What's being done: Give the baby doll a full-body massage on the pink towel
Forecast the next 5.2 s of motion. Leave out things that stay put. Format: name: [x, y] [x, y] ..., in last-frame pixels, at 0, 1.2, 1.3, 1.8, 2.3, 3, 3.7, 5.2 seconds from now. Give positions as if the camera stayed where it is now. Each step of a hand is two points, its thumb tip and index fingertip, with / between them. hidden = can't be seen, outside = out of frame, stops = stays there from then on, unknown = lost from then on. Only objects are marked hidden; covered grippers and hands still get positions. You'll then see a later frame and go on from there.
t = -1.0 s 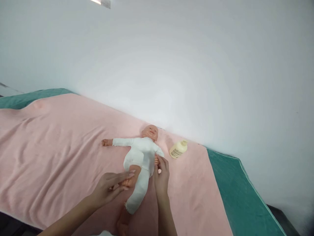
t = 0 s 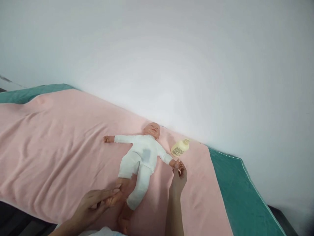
left hand: [110, 199]/[116, 191] [109, 221]/[120, 213] [108, 221]/[119, 212] [113, 204]/[120, 196] [130, 171]/[132, 161] [106, 226]/[116, 216] [129, 172]/[131, 161] [117, 196]/[122, 185]
right hand: [177, 163]/[179, 160] [181, 166]/[180, 166] [181, 166]/[180, 166] [176, 160]/[179, 159] [149, 163]/[147, 154] [181, 165]/[179, 166] [160, 159]/[162, 152] unknown

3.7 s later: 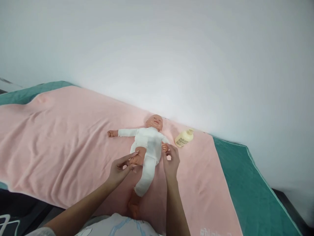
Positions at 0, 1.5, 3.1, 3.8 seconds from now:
left hand: [135, 163]/[136, 153] [125, 186]/[130, 176] [108, 158]/[113, 155] [114, 123]/[116, 126]

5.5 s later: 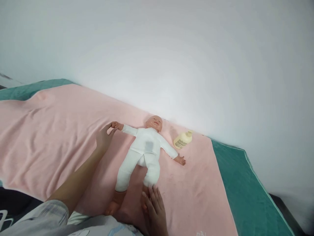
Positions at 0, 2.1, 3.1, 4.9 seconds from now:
left hand: [116, 127]/[114, 123] [137, 142]/[140, 139] [114, 132]/[111, 130] [115, 131]/[110, 124]
right hand: [148, 203]/[142, 192] [154, 173]/[156, 160] [141, 211]/[138, 197] [141, 207]/[137, 196]

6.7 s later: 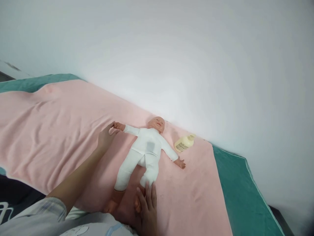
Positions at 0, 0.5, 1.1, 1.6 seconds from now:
right hand: [139, 205]/[139, 188] [151, 168]/[153, 155] [141, 197]/[136, 190] [136, 209]/[130, 199]

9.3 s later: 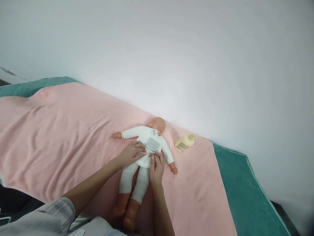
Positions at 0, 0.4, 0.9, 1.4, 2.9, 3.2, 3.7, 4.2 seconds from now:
left hand: [146, 153]/[146, 154] [146, 151]/[146, 152] [149, 144]/[148, 146] [153, 142]/[152, 143] [144, 146]/[147, 147] [140, 159]/[141, 161] [141, 158]/[144, 158] [143, 154]/[146, 154]
right hand: [153, 157]/[149, 156] [154, 155]/[150, 154] [158, 150]/[154, 149] [155, 142]/[152, 144] [157, 159]/[155, 151] [151, 165]/[145, 162] [151, 164]/[147, 158] [152, 160]/[148, 155]

